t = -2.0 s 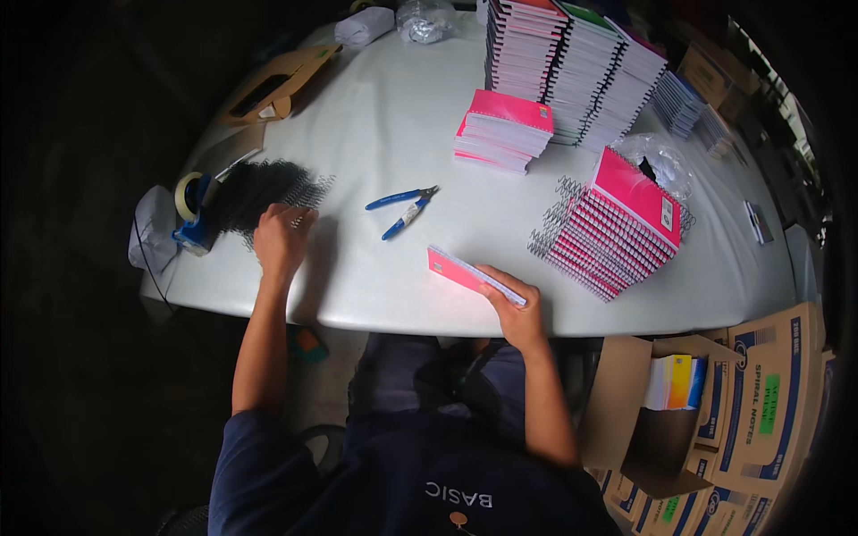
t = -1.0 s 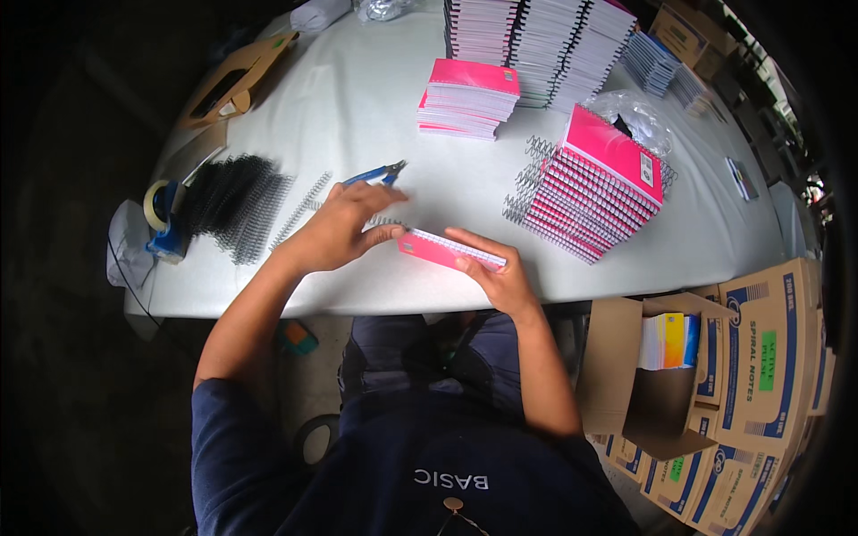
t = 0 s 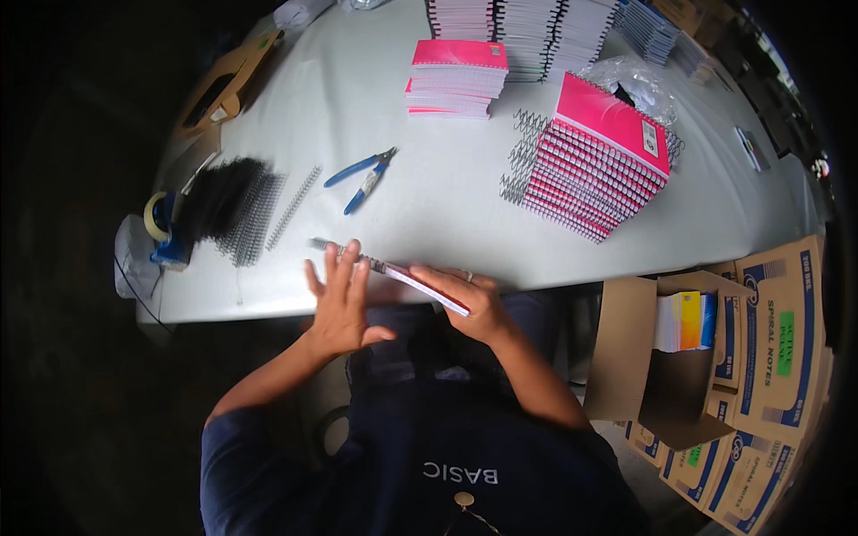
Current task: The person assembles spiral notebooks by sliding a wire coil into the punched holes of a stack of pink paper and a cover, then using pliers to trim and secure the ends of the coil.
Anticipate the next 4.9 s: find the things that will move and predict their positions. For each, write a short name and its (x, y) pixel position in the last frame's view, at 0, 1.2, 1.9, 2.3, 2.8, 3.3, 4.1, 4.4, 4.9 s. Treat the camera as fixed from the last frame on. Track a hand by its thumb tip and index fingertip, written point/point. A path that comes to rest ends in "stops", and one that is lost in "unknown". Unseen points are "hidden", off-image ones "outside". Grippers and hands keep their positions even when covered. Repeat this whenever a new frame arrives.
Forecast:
pink notebook: (421, 287) (435, 243) (426, 265) (415, 290) (420, 264) (418, 269) (413, 284) (409, 274) (424, 288)
black wire coil: (351, 256) (371, 217) (351, 221) (331, 252) (356, 233) (339, 238) (360, 251) (370, 247) (342, 233)
left hand: (393, 323)/(357, 246) (376, 209)/(369, 225) (416, 341)/(404, 263) (400, 297)/(364, 235) (387, 259)/(379, 242) (376, 258)/(371, 244) (416, 344)/(390, 267) (427, 349)/(405, 271) (437, 327)/(407, 240)
right hand: (434, 286)/(415, 264) (451, 245)/(443, 228) (446, 269)/(430, 245) (427, 282)/(409, 266) (431, 272)/(422, 249) (426, 276)/(416, 252) (421, 282)/(405, 258) (422, 274)/(408, 250) (406, 286)/(412, 233)

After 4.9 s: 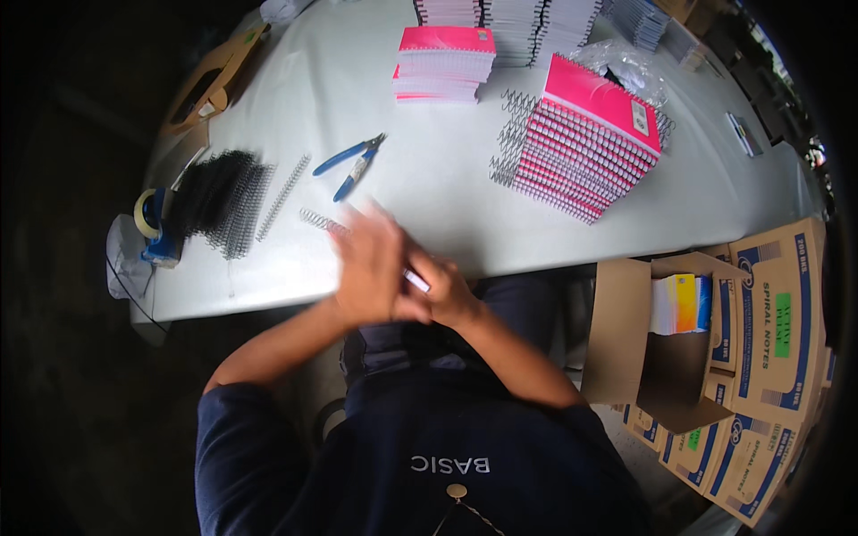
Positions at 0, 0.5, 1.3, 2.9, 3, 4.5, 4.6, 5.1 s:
pink notebook: (413, 277) (387, 245) (414, 243) (608, 102) stops
pink notebook: (446, 40) (446, 40) (446, 40) (446, 40) (446, 40) (448, 217) (449, 214) (440, 224)
black wire coil: (328, 225) (361, 225) (359, 237) (594, 120) stops
black wire coil: (283, 197) (283, 197) (283, 197) (283, 197) (283, 197) (368, 186) (362, 186) (376, 197)
left hand: (427, 318)/(394, 230) (430, 284)/(420, 233) (417, 251)/(419, 230) (516, 70)/(506, 53) (482, 45)/(469, 24) (378, 189)/(377, 185) (381, 200)/(383, 172) (382, 212)/(384, 183)
right hand: (395, 277)/(398, 222) (403, 261)/(422, 193) (403, 257)/(399, 247) (643, 154)/(663, 133) (653, 166)/(681, 147) (457, 221)/(444, 201) (456, 221)/(445, 202) (448, 230)/(437, 209)

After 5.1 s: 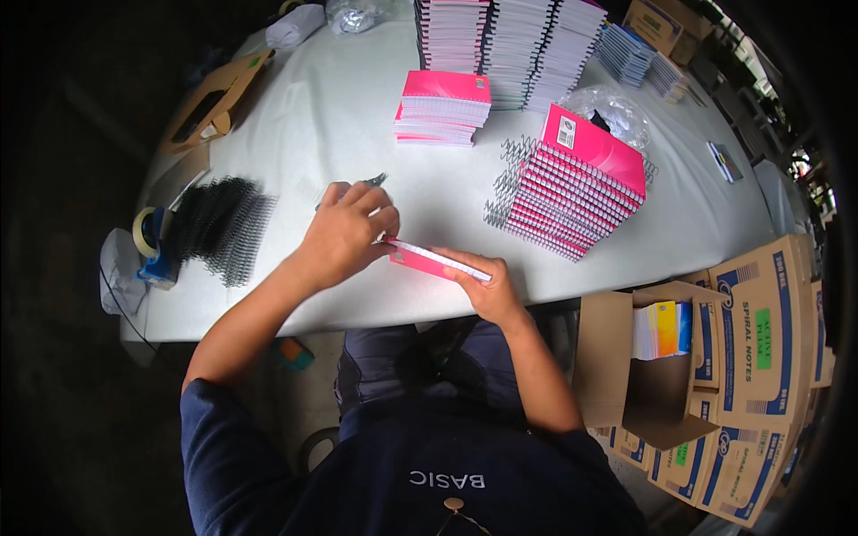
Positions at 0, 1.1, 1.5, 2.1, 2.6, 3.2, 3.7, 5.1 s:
pink notebook: (437, 263) (436, 265) (428, 277) (410, 317) (414, 312) (400, 288) (400, 271) (597, 146)
black wire coil: (382, 237) (376, 234) (354, 224) (320, 270) (380, 283) (395, 275) (395, 261) (626, 128)
left hand: (386, 250)/(389, 224) (378, 239)/(388, 229) (413, 308)/(391, 232) (407, 352)/(369, 275) (422, 360)/(400, 271) (431, 378)/(432, 321) (444, 305)/(450, 287) (575, 122)/(546, 108)
right hand: (446, 269)/(436, 250) (446, 274)/(437, 252) (438, 286)/(430, 262) (418, 310)/(404, 291) (417, 312)/(412, 280) (413, 299)/(432, 240) (421, 292)/(442, 236) (657, 177)/(658, 167)

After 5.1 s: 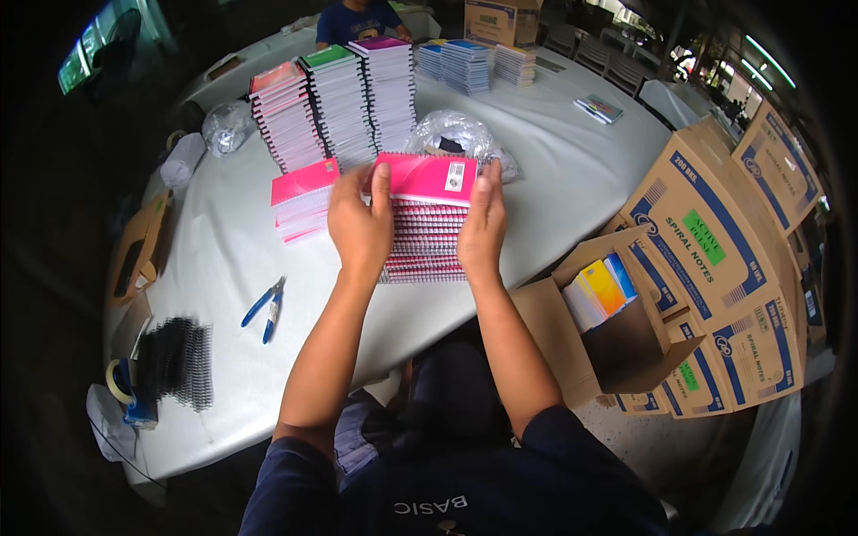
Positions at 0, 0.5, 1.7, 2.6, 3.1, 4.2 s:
pink notebook: (304, 181) (304, 181) (362, 326) (358, 328) (360, 331) (365, 336)
black wire coil: hidden hidden (195, 355) (292, 338) (284, 333) (292, 322)
left hand: (395, 170)/(372, 170) (371, 170)/(370, 185) (194, 349)/(190, 353) (284, 323)/(296, 357) (299, 339)/(295, 324) (310, 338)/(307, 327)
right hand: (487, 174)/(498, 161) (475, 182)/(481, 191) (356, 330)/(342, 318) (357, 331)/(342, 320) (356, 333)/(343, 322) (368, 336)/(355, 322)

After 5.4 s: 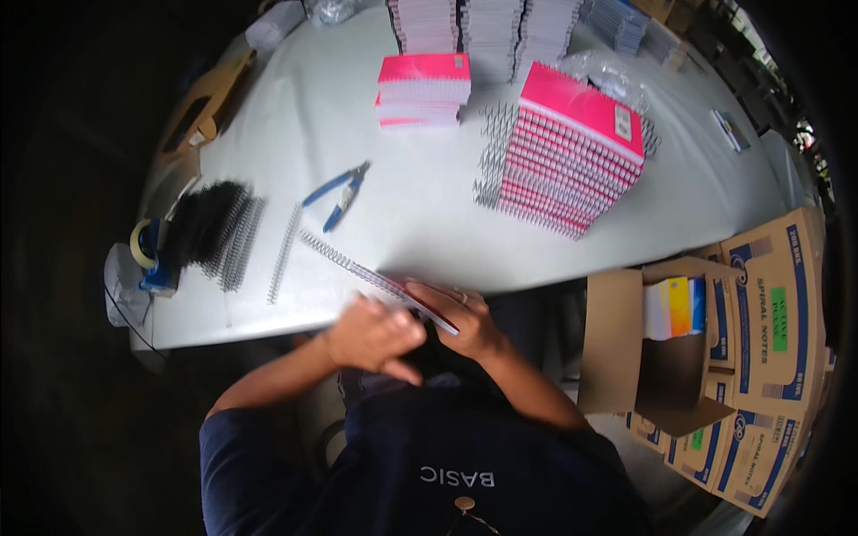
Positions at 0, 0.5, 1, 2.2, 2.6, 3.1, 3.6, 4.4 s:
pink notebook: (417, 304) (414, 286) (379, 288) (444, 267) (613, 86) (592, 111) stops
pink notebook: (424, 68) (424, 68) (424, 68) (424, 68) (424, 68) (424, 68) (421, 75) (452, 241)
black wire coil: (354, 267) (368, 246) (347, 268) (401, 259) (612, 112) (583, 132) (575, 130) (575, 130)
black wire coil: (284, 253) (284, 253) (284, 253) (284, 253) (284, 253) (284, 253) (284, 253) (362, 236)
left hand: (413, 373)/(406, 295) (423, 349)/(401, 285) (424, 362)/(405, 299) (443, 277)/(454, 247) (576, 107)/(573, 75) (521, 75)/(512, 98) (400, 107)/(399, 103) (372, 230)/(371, 240)
right hand: (430, 297)/(414, 281) (418, 294)/(408, 273) (391, 308)/(383, 278) (432, 271)/(430, 257) (654, 156)/(641, 127) (624, 165)/(637, 151) (518, 232)/(560, 191) (462, 243)/(456, 224)

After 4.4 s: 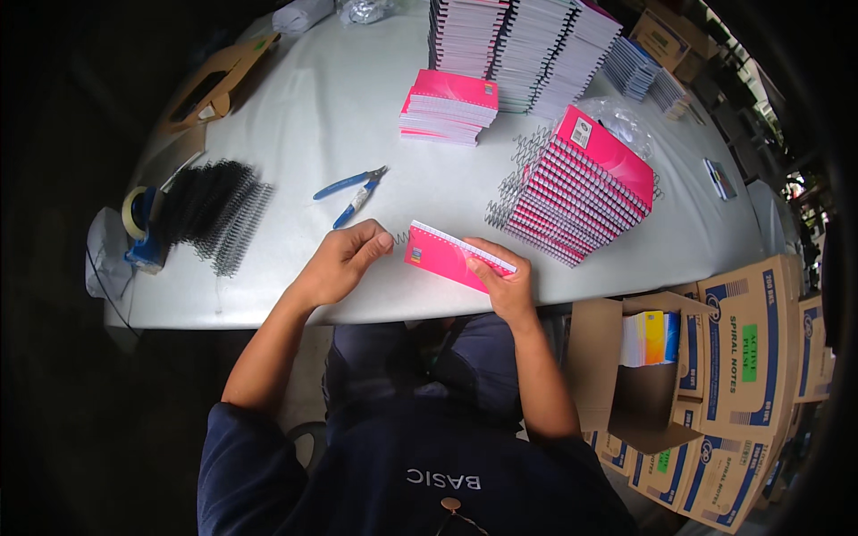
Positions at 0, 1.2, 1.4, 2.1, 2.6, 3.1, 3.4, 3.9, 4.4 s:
pink notebook: (457, 257) (423, 303) (422, 306) (403, 324) (398, 297) (366, 290) (382, 266) (385, 281) (383, 267)
black wire coil: (397, 240) (366, 269) (339, 246) (358, 279) (376, 274) (310, 272) (340, 238) (303, 266) (322, 240)
left hand: (386, 236)/(380, 246) (403, 310)/(351, 225) (403, 341)/(365, 260) (429, 336)/(377, 242) (430, 387)/(434, 317) (400, 174)/(387, 122) (387, 203)/(375, 219) (395, 246)/(379, 251) (411, 260)/(394, 247)
right hand: (468, 260)/(463, 241) (430, 298)/(421, 281) (426, 302)/(417, 287) (410, 313)/(415, 276) (409, 313)/(437, 252) (349, 321)/(355, 313) (378, 270)/(392, 252) (379, 290)/(371, 278) (384, 285)/(383, 281)

